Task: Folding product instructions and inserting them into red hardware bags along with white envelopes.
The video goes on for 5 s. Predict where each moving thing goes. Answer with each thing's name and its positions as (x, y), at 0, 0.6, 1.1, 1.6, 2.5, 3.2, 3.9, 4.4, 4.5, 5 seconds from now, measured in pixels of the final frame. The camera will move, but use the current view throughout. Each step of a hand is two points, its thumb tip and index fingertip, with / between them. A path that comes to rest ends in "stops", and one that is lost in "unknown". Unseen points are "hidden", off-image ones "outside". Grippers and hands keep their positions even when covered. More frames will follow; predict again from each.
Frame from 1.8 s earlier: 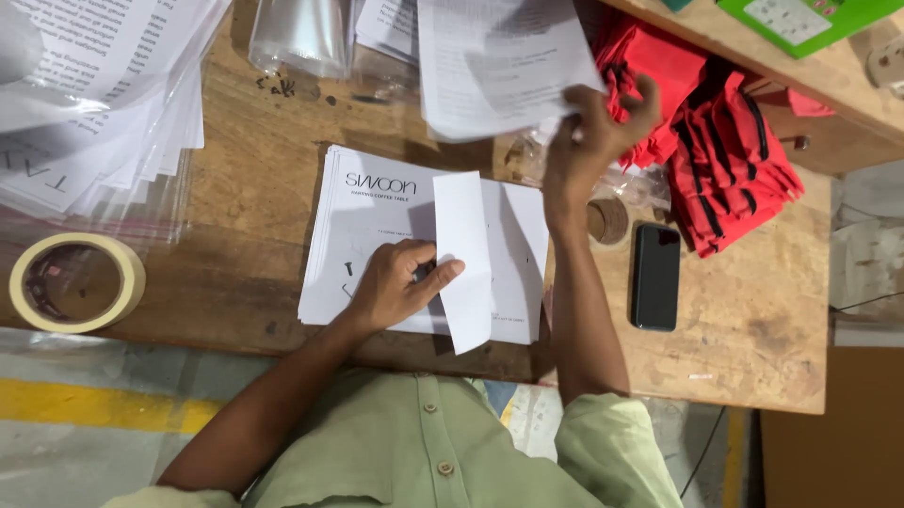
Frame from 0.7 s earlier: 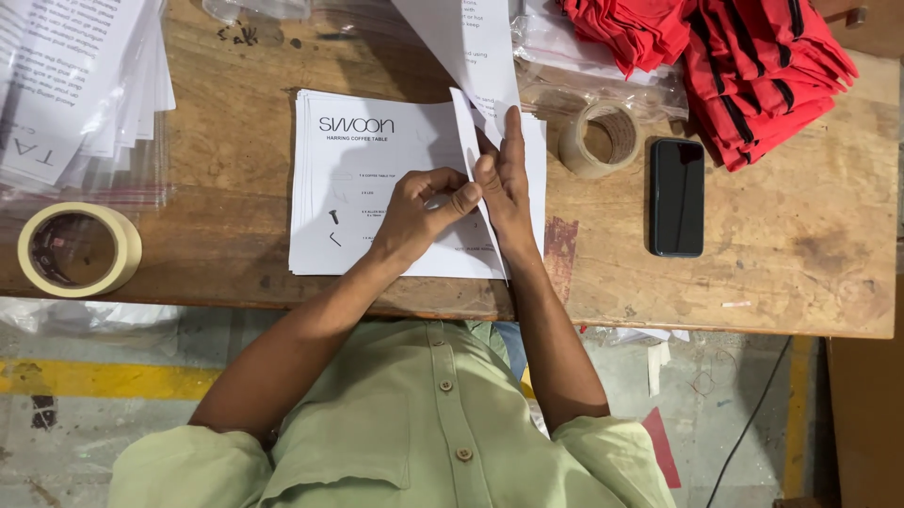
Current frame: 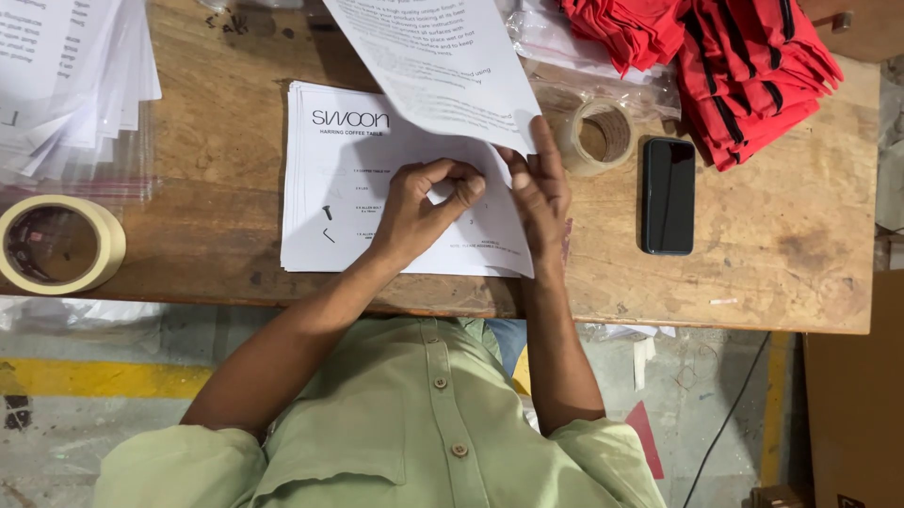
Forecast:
Swoon assembly instruction sheet: (412, 158) (410, 159) (408, 161) (417, 162) (418, 179) (395, 175) (418, 195) (389, 177) (387, 195) (421, 175)
printed care text sheet: (441, 59) (423, 54) (441, 47) (567, 63) (547, 146) (535, 148) (496, 211) (478, 246) (318, 87) hidden
left hand: (481, 185)/(481, 183) (486, 188)/(481, 180) (483, 188)/(477, 182) (463, 174)/(461, 195) (417, 157)/(423, 172) (354, 157)/(371, 164) (407, 165)/(407, 183) (497, 172)/(480, 183) (499, 185)/(489, 183) (336, 136)/(262, 74)
right hand: (515, 176)/(538, 119) (491, 192)/(521, 118) (502, 172)/(513, 125) (570, 150)/(639, 106) (642, 212)/(651, 164) (629, 212)/(637, 169) (584, 206)/(573, 169) (519, 157)/(496, 152) (516, 157)/(495, 152) (529, 161)/(527, 152)

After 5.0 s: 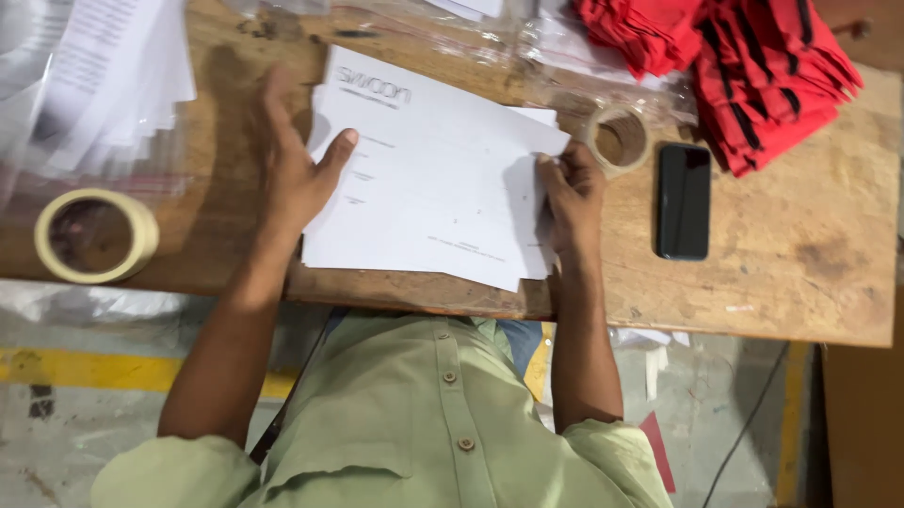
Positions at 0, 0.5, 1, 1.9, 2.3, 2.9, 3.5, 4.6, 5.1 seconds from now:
Swoon assembly instruction sheet: (435, 172) (441, 190) (450, 198) (449, 201) (448, 200) (446, 203) (446, 201) (449, 195) (446, 170)
left hand: (353, 134)/(283, 74) (366, 124)/(320, 80) (370, 147)/(327, 74) (356, 132)/(344, 84) (357, 132)/(344, 83) (356, 127)/(352, 87) (355, 127)/(343, 80) (363, 124)/(367, 85) (336, 109)/(349, 82)
right hand: (542, 159)/(541, 150) (551, 170)/(558, 160) (570, 169)/(571, 161) (563, 179)/(562, 170) (565, 180)/(560, 169) (564, 181)/(557, 170) (566, 179)/(560, 174) (562, 179)/(601, 144) (556, 210)/(601, 176)

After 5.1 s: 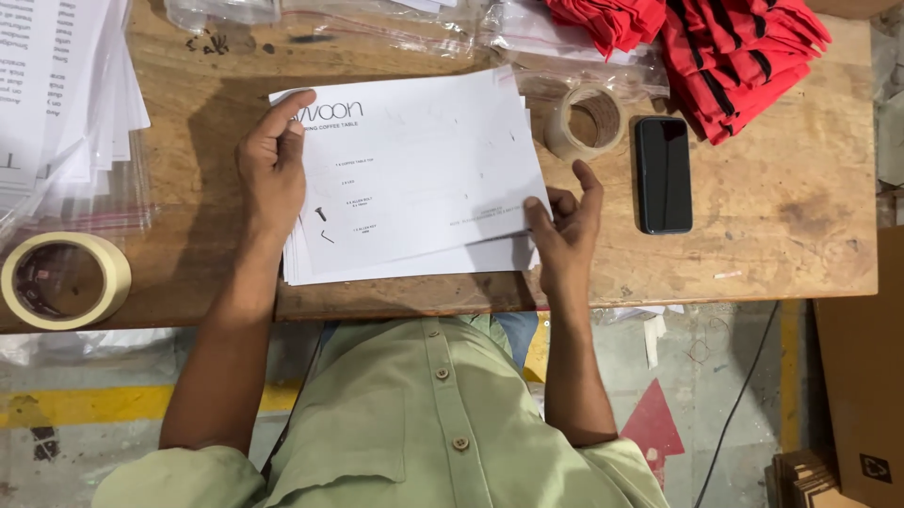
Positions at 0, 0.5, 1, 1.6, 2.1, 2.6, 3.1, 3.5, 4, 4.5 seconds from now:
Swoon assembly instruction sheet: (417, 172) (399, 176) (390, 182) (399, 172) (402, 161) (389, 170) (383, 174) (383, 174) (383, 177) (388, 192)
left hand: (298, 122)/(308, 94) (286, 161)/(290, 137) (270, 171)/(250, 124) (273, 151)/(259, 106) (321, 137)/(293, 80) (318, 138)/(307, 92) (313, 140)/(312, 99) (316, 137)/(312, 99) (323, 150)/(292, 88) (341, 146)/(294, 102)
right hand: (531, 201)/(573, 163) (504, 202)/(533, 163) (481, 220)/(546, 170) (481, 209)/(483, 194) (446, 235)/(411, 192) (427, 255)/(390, 227) (415, 271)/(379, 235) (416, 271)/(379, 235) (387, 182)/(401, 122) (380, 155)/(408, 99)

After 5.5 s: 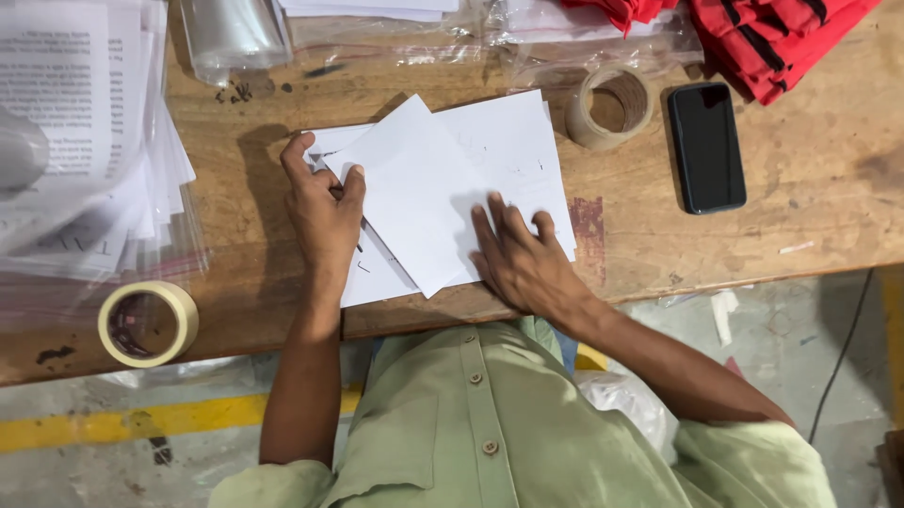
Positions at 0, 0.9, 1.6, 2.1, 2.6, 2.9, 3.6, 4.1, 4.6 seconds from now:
Swoon assembly instruction sheet: (417, 195) (431, 218) (425, 189) (430, 188) (465, 143) (481, 132) (451, 147) stops
left hand: (357, 170)/(312, 138) (436, 210)/(396, 149) (498, 304)/(475, 223) (468, 320)/(462, 284) (469, 270)/(454, 222) (472, 271)/(451, 216) (461, 259)/(442, 222) stops
right hand: (477, 256)/(484, 207) (470, 202)/(469, 213) (488, 133)/(487, 147) (475, 208)/(482, 212) (507, 174)/(505, 181) (521, 173)/(523, 175) (499, 196)/(473, 168) (492, 197)/(466, 169) (491, 193)/(468, 164)

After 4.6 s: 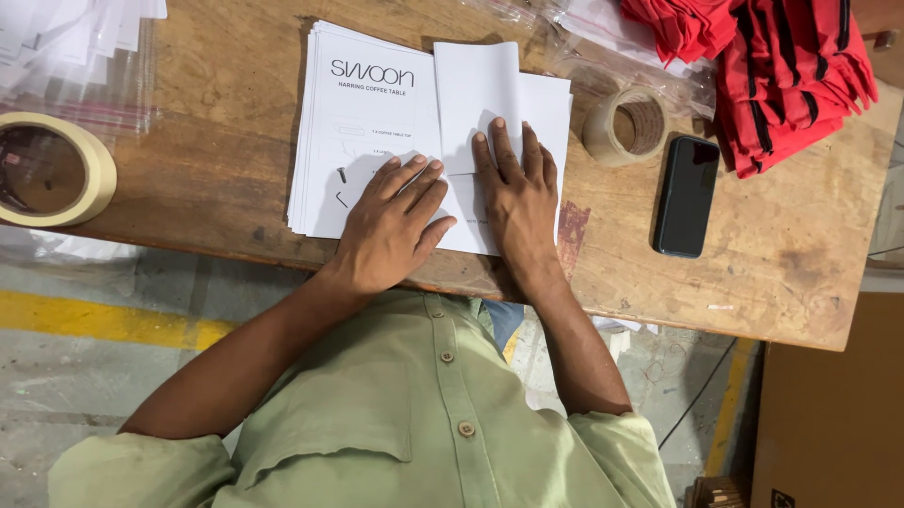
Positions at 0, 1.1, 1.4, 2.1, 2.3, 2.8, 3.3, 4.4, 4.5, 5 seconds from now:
Swoon assembly instruction sheet: (476, 106) (493, 110) (484, 102) (460, 102) (461, 99) (490, 109) (483, 118) (473, 139) (440, 111) (304, 67)
red HARDWARE pouch: hidden hidden hidden hidden hidden hidden hidden outside outside (433, 116)
left hand: (450, 222)/(442, 184) (466, 234)/(452, 175) (478, 215)/(454, 190) (485, 207)/(473, 165) (486, 205)/(473, 167) (481, 205)/(473, 171) (480, 203)/(474, 177) (431, 161)/(431, 107) (403, 151)/(381, 95) (249, 119)/(203, 70)
right hand: (491, 173)/(482, 135) (515, 205)/(518, 161) (510, 208)/(516, 162) (496, 96)/(496, 46) (499, 93)/(510, 37) (509, 213)/(512, 193) (495, 148)/(506, 138) outside outside (497, 170)/(488, 155)

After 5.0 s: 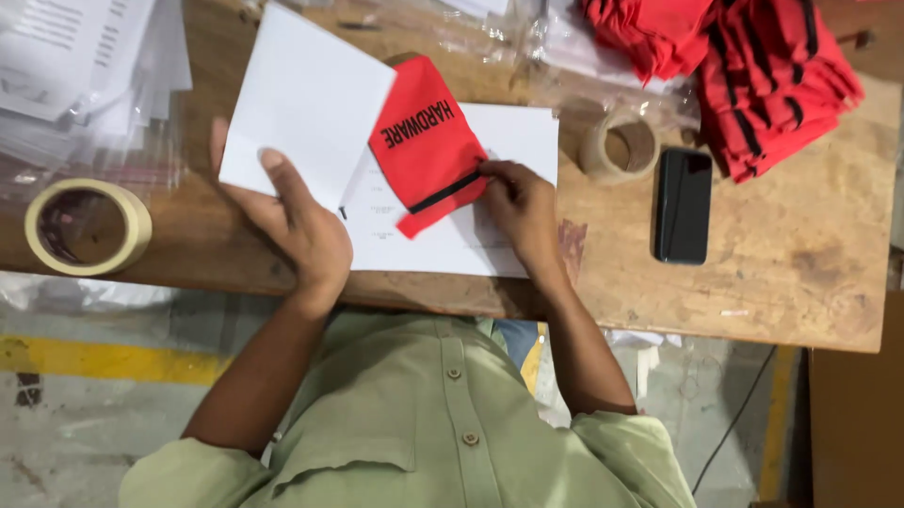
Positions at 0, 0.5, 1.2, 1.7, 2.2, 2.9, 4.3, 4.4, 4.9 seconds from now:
Swoon assembly instruction sheet: (304, 110) (513, 174) (513, 165) (503, 152) (503, 152) (503, 152) (522, 223) (506, 227) (492, 241)
red HARDWARE pouch: (428, 141) (387, 121) (410, 136) (407, 135) (415, 139) (404, 153) (419, 137) (418, 140) (403, 141)
left hand: (265, 160)/(226, 126) (466, 159)/(448, 114) (478, 185)/(471, 180) (476, 191)/(476, 176) (477, 190)/(498, 176) (477, 192)/(471, 182) (452, 196)/(455, 182) (457, 199)/(460, 187) (469, 179)/(467, 176)
right hand: (493, 182)/(484, 169) (548, 189)/(614, 132) (494, 203)/(499, 189) (492, 209)/(492, 186) (478, 204)/(472, 200) (490, 193)/(478, 198) (497, 264)/(493, 247) (485, 270)/(482, 250) (473, 277)/(460, 264)

